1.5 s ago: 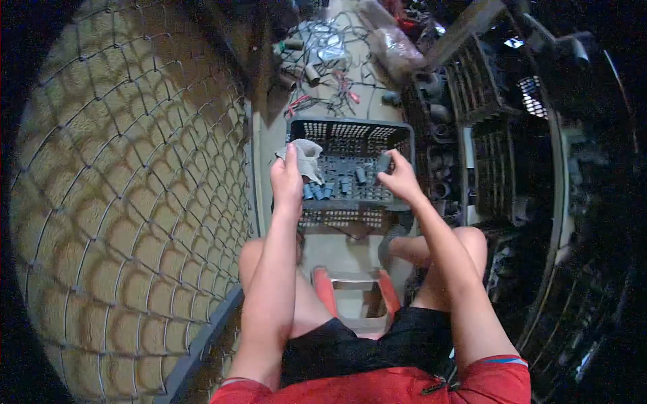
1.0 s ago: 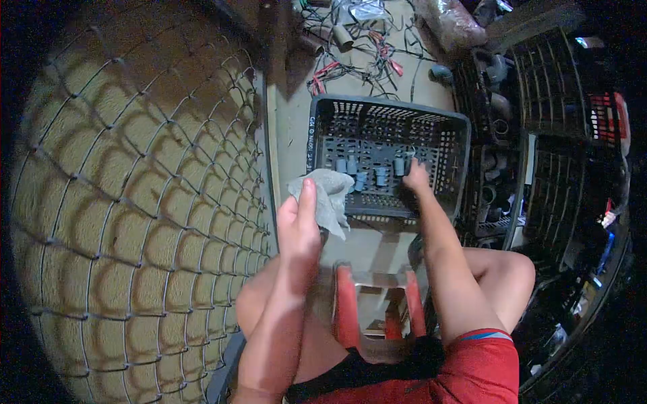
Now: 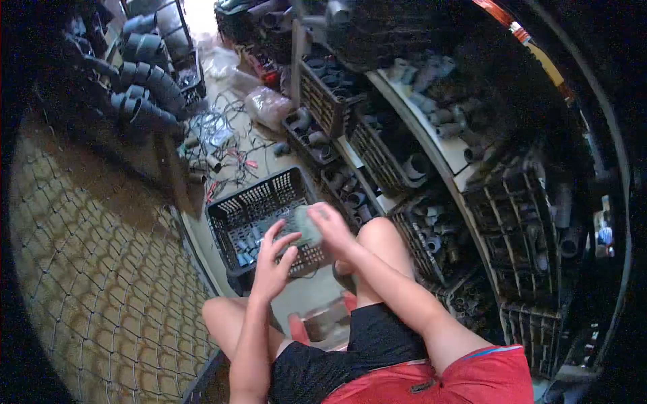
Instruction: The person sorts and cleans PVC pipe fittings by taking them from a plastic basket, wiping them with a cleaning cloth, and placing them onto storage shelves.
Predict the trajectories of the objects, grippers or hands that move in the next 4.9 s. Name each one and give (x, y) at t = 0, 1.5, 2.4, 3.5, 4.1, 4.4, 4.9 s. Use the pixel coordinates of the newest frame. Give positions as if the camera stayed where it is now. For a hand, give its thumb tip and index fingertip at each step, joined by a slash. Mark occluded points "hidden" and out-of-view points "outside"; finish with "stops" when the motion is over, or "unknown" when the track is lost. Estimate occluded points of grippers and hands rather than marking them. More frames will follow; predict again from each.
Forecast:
grey-green cleaning cloth: (306, 226) (431, 183) (555, 200) (554, 206) stops
handful of grey PVC fittings: (445, 126) (453, 128) (455, 131) (455, 122) (456, 121) (451, 126) (281, 201)
left hand: (293, 248)/(292, 239) (454, 141)/(453, 109) (455, 140)/(458, 115) (466, 121)/(459, 110) (457, 110)/(455, 108) (460, 128)/(455, 120) (256, 188)/(266, 189)
right hand: (311, 214)/(308, 213) (462, 174)/(463, 165) (576, 184)/(601, 165) (474, 125)/(477, 122) (461, 120)/(469, 117) (458, 126)/(461, 126) (296, 197)/(298, 191)

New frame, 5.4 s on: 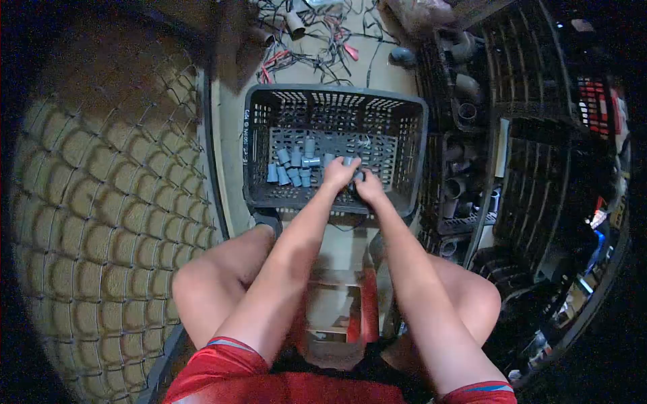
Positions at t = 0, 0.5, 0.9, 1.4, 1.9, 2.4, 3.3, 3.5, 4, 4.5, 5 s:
left hand: (360, 160)/(348, 161) (338, 163)/(339, 148) (337, 179)/(336, 160) unknown
right hand: (356, 176)/(362, 168) (352, 180)/(357, 162) (370, 176)/(373, 158) unknown

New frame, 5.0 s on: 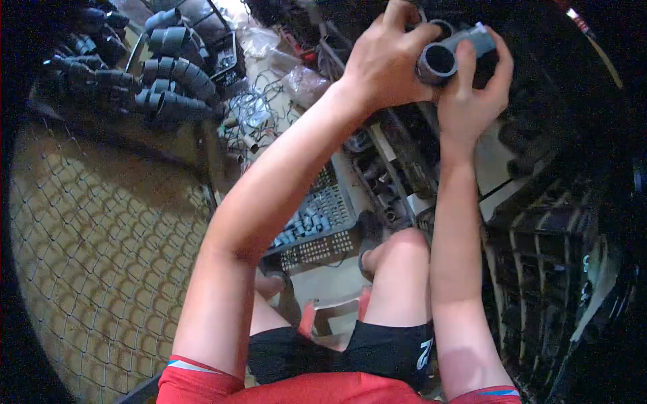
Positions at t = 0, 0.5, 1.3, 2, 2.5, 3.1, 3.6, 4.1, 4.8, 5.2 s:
bunch of blue-grey PVC couplings: (445, 55) (299, 165) (322, 196) (317, 211) stops
bunch of dark grey PVC fittings: (525, 135) (525, 135) (525, 135) (525, 135) (533, 129) (519, 127) (506, 124) (507, 125) (501, 128) (499, 129)
left hand: (434, 82)/(438, 32) (310, 178)/(301, 165) (323, 201)/(312, 195) (411, 131)/(401, 96) (516, 140)/(539, 99) (515, 132)/(523, 110) (510, 131)/(519, 115) (507, 133)/(516, 115) (510, 138)/(511, 115) (512, 140)/(510, 110)
right hand: (458, 44)/(482, 34) (306, 158)/(316, 147) (329, 200)/(342, 197) (481, 156)/(502, 141) (542, 143)/(547, 149) (524, 119)/(539, 131) (512, 116)/(519, 113) (510, 121)/(531, 129) (510, 128)/(514, 121) (512, 130)/(516, 125)

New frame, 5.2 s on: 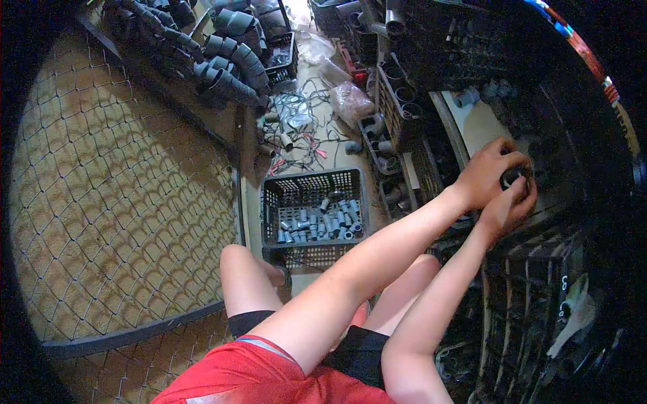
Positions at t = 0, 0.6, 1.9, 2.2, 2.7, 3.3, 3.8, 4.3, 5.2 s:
bunch of dark grey PVC fittings: (515, 177) (516, 186) (328, 219) (334, 214) (334, 214) hidden hidden hidden hidden
handful of grey PVC fittings: hidden hidden hidden hidden hidden (518, 127) (513, 129) (501, 128) (482, 166)
left hand: (522, 185)/(525, 161) (521, 194)/(522, 172) (309, 207)/(313, 211) (301, 209)/(305, 212) (305, 181)/(307, 180) (505, 126)/(508, 88) (507, 133)/(506, 99) (504, 136)/(509, 111) (439, 177)/(425, 156)
right hand: (523, 177)/(528, 174) (534, 192)/(529, 178) (322, 205)/(322, 210) (328, 202)/(334, 206) (366, 172)/(363, 163) (536, 156)/(560, 185) (530, 149)/(558, 175) (510, 136)/(535, 140) (464, 164)/(481, 151)

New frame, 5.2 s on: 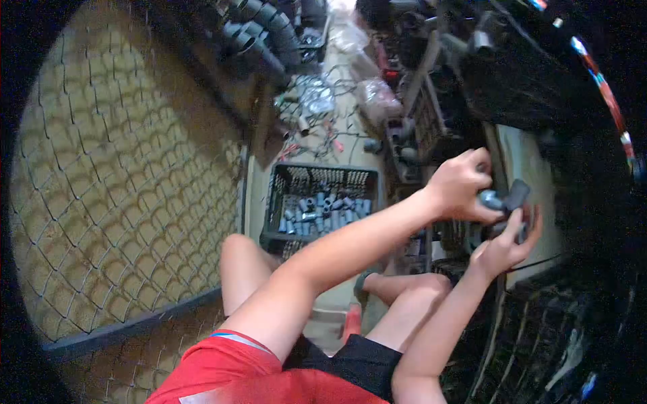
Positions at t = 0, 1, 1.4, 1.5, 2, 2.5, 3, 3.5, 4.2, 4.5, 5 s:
handful of grey PVC fittings: (504, 199) (332, 211) (332, 211) hidden hidden hidden hidden hidden hidden hidden hidden
handful of grey PVC fittings: hidden hidden hidden (561, 182) (561, 182) (564, 186) (561, 177) (554, 179) (547, 179) (544, 164) (540, 148)
left hand: (489, 214)/(479, 190) (281, 201)/(292, 203) (317, 169)/(326, 169) (358, 160)/(367, 158) (557, 185)/(570, 161) (559, 184)/(572, 162) (558, 154)/(558, 151) (556, 159)/(555, 149) (538, 179)/(546, 167) (538, 169)/(551, 157) (545, 157)/(545, 134)
right hand: (514, 209)/(530, 200) (313, 195)/(317, 194) (388, 182)/(388, 169) (460, 199)/(460, 182) (562, 215)/(572, 239) (563, 189)/(575, 229) (559, 183)/(575, 218) (558, 181)/(571, 200) (549, 176)/(558, 181) (551, 163)/(557, 165) (553, 147)/(551, 151)

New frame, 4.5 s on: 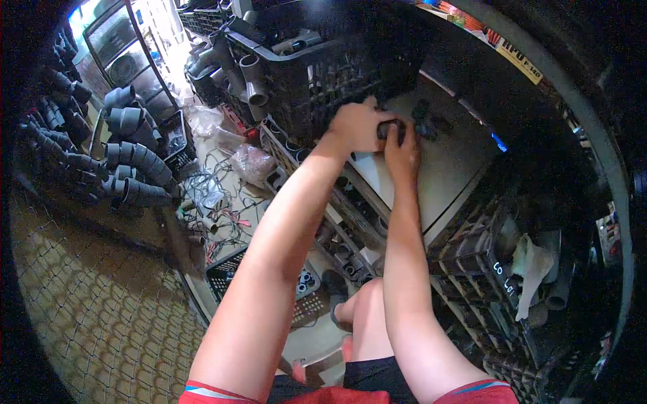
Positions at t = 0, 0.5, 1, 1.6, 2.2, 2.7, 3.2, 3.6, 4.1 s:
handful of grey PVC fittings: (389, 129) (375, 120) (365, 178) (261, 293) (261, 278) hidden hidden hidden hidden
few small grey PVC fittings: (429, 120) (429, 120) (429, 120) (429, 120) (429, 120) (429, 120) (439, 123) (416, 146) (254, 277)
left hand: (381, 141)/(388, 120) (380, 126)/(370, 106) (363, 195)/(345, 165) (251, 286)/(253, 292) (242, 277)/(247, 277) (317, 186)/(319, 177) (446, 117)/(449, 97) (413, 159)/(412, 148) (235, 265)/(245, 267)
right hand: (392, 125)/(403, 119) (380, 113)/(387, 114) (376, 183)/(369, 166) (264, 282)/(262, 282) (259, 254)/(261, 255) (412, 163)/(411, 154) (427, 166)/(438, 164) (427, 162)/(437, 159) (320, 304)/(319, 294)

